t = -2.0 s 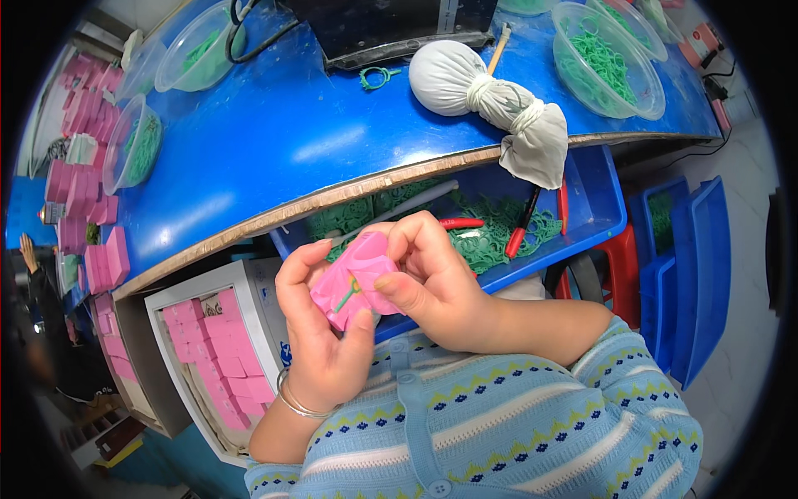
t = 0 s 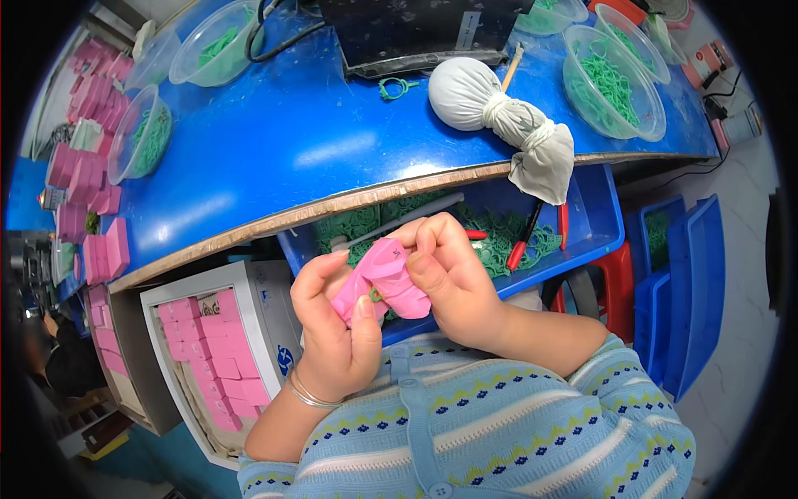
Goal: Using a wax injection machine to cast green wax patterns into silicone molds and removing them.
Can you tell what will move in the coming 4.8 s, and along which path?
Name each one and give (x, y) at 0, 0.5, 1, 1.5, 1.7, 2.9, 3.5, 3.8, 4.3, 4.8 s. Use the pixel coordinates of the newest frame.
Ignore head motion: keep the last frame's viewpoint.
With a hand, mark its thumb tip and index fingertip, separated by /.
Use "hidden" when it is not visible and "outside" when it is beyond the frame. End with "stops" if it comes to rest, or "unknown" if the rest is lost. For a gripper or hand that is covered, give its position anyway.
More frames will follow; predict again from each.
pink silicone mold: (382, 282) (391, 262) (381, 261) (434, 318) (417, 324) (396, 274) (388, 293) (397, 311) (368, 285) (328, 296)
green wax ring pattern: (373, 296) (368, 277) (366, 271) (331, 276) (340, 275) hidden hidden hidden hidden hidden
left hand: (364, 303)/(338, 252) (356, 293)/(333, 264) (352, 289)/(345, 281) (321, 292)/(335, 273) (343, 290)/(349, 278) (353, 275)/(313, 217) (390, 309)/(370, 280) (391, 338)/(376, 307) (384, 308)/(350, 222) (377, 358)/(317, 214)
right hand: (412, 264)/(417, 257) (425, 255)/(423, 240) (403, 268)/(410, 234) (393, 287)/(391, 280) (377, 310)/(381, 305) (422, 213)/(390, 249) (381, 320)/(427, 286) (397, 354)/(401, 298) (392, 243)/(379, 176) outside

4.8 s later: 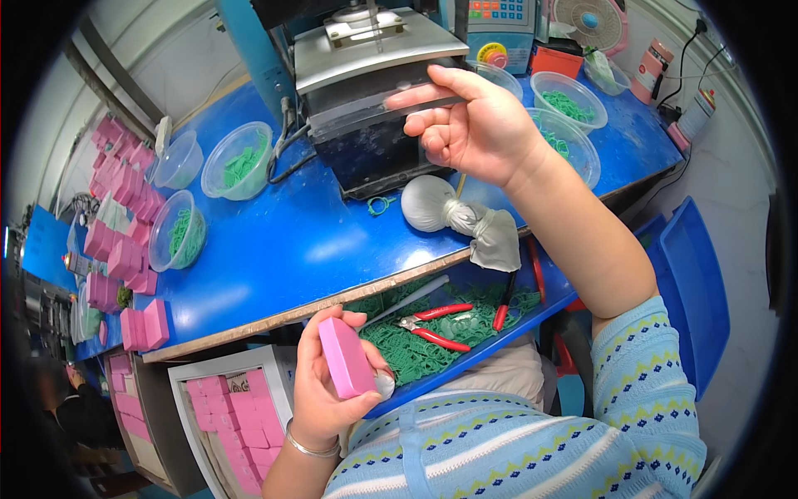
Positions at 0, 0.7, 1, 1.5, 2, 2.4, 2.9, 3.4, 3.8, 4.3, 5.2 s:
pink silicone mold: (345, 358) (274, 344) (319, 326) (324, 308) (376, 342) (394, 151) (372, 48) hidden hidden hidden hidden
pink silicone mold: hidden (387, 75) (385, 225) (274, 257) (280, 266) (279, 276) (241, 374) (253, 440) (301, 482) (306, 486) hidden
pink silicone mold: hidden hidden hidden hidden hidden hidden hidden hidden hidden (243, 407) (399, 323)
clear plastic plate: (380, 104) (407, 160) (412, 288) (392, 325) (409, 337) (428, 256) (387, 91) hidden hidden hidden hidden
left hand: (383, 397)/(333, 303) (313, 368)/(250, 300) (390, 349)/(267, 258) (372, 331)/(305, 286) (413, 374)/(385, 354) (295, 294)/(263, 266) (258, 393)/(222, 372) (268, 451)/(239, 439) (314, 493)/(301, 489) (252, 412)/(233, 409) (421, 382)/(375, 294)
right hand: (437, 68)/(392, 101) (481, 165)/(418, 180) (494, 345)/(427, 287) (456, 381)/(404, 342) (447, 394)/(416, 386) (555, 312)/(446, 252) (482, 101)/(439, 97) (501, 64)/(474, 74) (513, 62)/(489, 65) (524, 84)/(492, 98) (392, 347)/(399, 339)

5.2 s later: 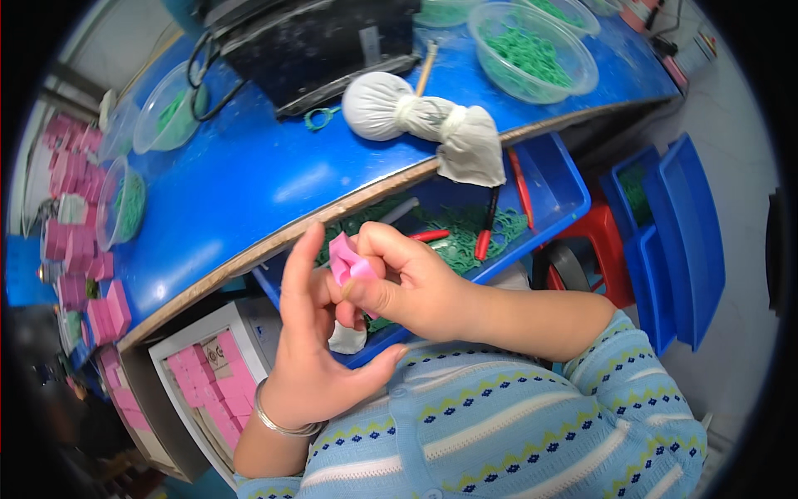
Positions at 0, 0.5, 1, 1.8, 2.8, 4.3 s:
pink silicone mold: (350, 262) (349, 267) (335, 277) (346, 257) (344, 255) (417, 316)
green wax ring pattern: hidden (337, 279) (334, 279) hidden (331, 263) (332, 288)
left hand: (387, 336)/(311, 227) (358, 295)/(294, 221) (351, 295)/(320, 279) (355, 284)/(276, 207) (319, 282)/(309, 272) (353, 284)/(341, 275)
right hand: (343, 294)/(355, 283) (374, 238)/(377, 256) (379, 252)/(361, 244) (355, 267)/(366, 266) (362, 249)/(378, 245) (356, 253)/(353, 279)

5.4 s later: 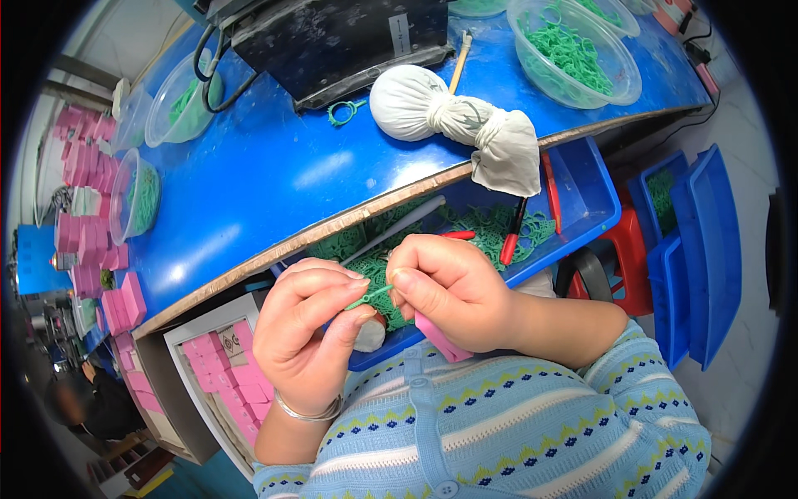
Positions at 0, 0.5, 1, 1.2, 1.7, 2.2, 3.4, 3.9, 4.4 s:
pink silicone mold: (443, 339) (436, 335) (435, 333) (439, 329) (442, 337) (446, 328) (457, 322) (472, 294) (393, 319)
green wax ring pattern: (368, 297) (378, 293) (381, 291) (377, 297) (378, 304) (383, 297) (223, 237) hidden hidden
left hand: (375, 309)/(361, 287) (378, 317)/(366, 294) (385, 321)/(372, 297) (391, 322)/(367, 288) (391, 324)/(371, 287) (397, 321)/(363, 271) (218, 245)/(215, 227) (387, 333)/(340, 246) (377, 330)/(365, 298)
right hand: (397, 278)/(400, 297) (387, 273)/(389, 293) (391, 272)/(389, 287) (391, 263)/(389, 287) (381, 268)/(390, 305) (395, 256)/(393, 283) (416, 262)/(421, 276) (471, 182)/(463, 243) (391, 354)/(410, 312)

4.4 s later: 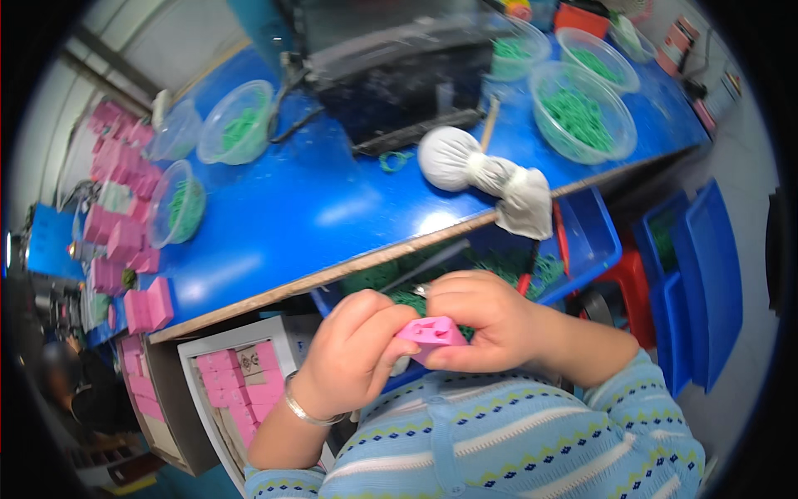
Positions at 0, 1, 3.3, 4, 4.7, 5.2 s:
pink silicone mold: outside outside (334, 282) (233, 371) (250, 354) (253, 354)
pink silicone mold: (431, 334) (326, 297) outside hidden hidden hidden
left hand: (418, 343)/(409, 316) (346, 359)/(324, 228) (345, 305)/(309, 261) (245, 371)/(212, 364) (260, 355)/(243, 352) (265, 393)/(250, 378)
right hand: (429, 363)/(444, 330) (503, 40)/(456, 80) (534, 46)/(466, 43) (526, 23)/(483, 32) (523, 22)/(484, 30) (500, 63)/(473, 90)

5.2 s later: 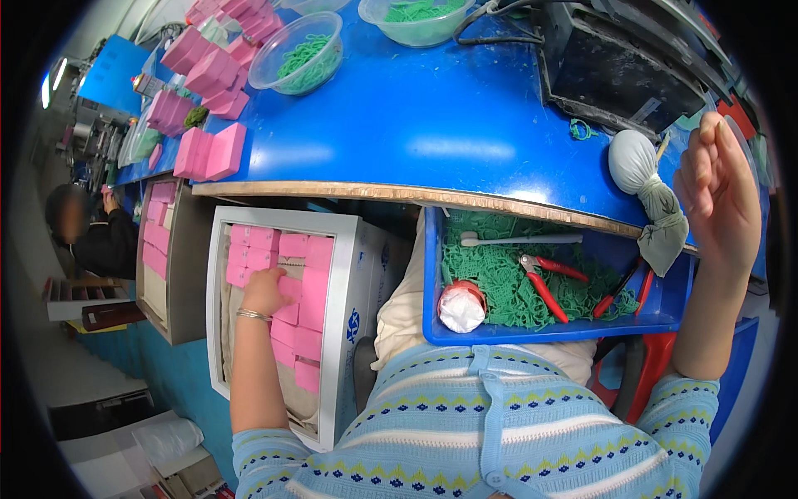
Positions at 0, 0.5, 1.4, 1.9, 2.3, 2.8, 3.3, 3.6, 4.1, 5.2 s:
pink silicone mold: (288, 292) (397, 274) (523, 290) (506, 269) (522, 278) (517, 267) (518, 256) (526, 262) (540, 308) (532, 354)
green wax ring pattern: hidden hidden (515, 302) (517, 291) (519, 282) (510, 272) (504, 255) (495, 283) (495, 267) (494, 285)
left hand: (287, 290)/(279, 269) (399, 265)/(394, 229) (518, 326)/(529, 239) (507, 296)/(488, 267) (529, 329)/(492, 203) (486, 264)/(463, 183) (474, 268)/(479, 247) (493, 287)/(482, 271) (504, 286)/(504, 269) (513, 286)/(513, 277)
right hand: (721, 128)/(698, 130) (534, 330)/(541, 277) (537, 283)/(530, 284) (529, 289)/(529, 265) (528, 275)/(522, 284) (551, 255)/(555, 262) (550, 259)/(557, 257) (549, 259)/(558, 246) (513, 301)/(518, 298) (517, 296)/(516, 302)

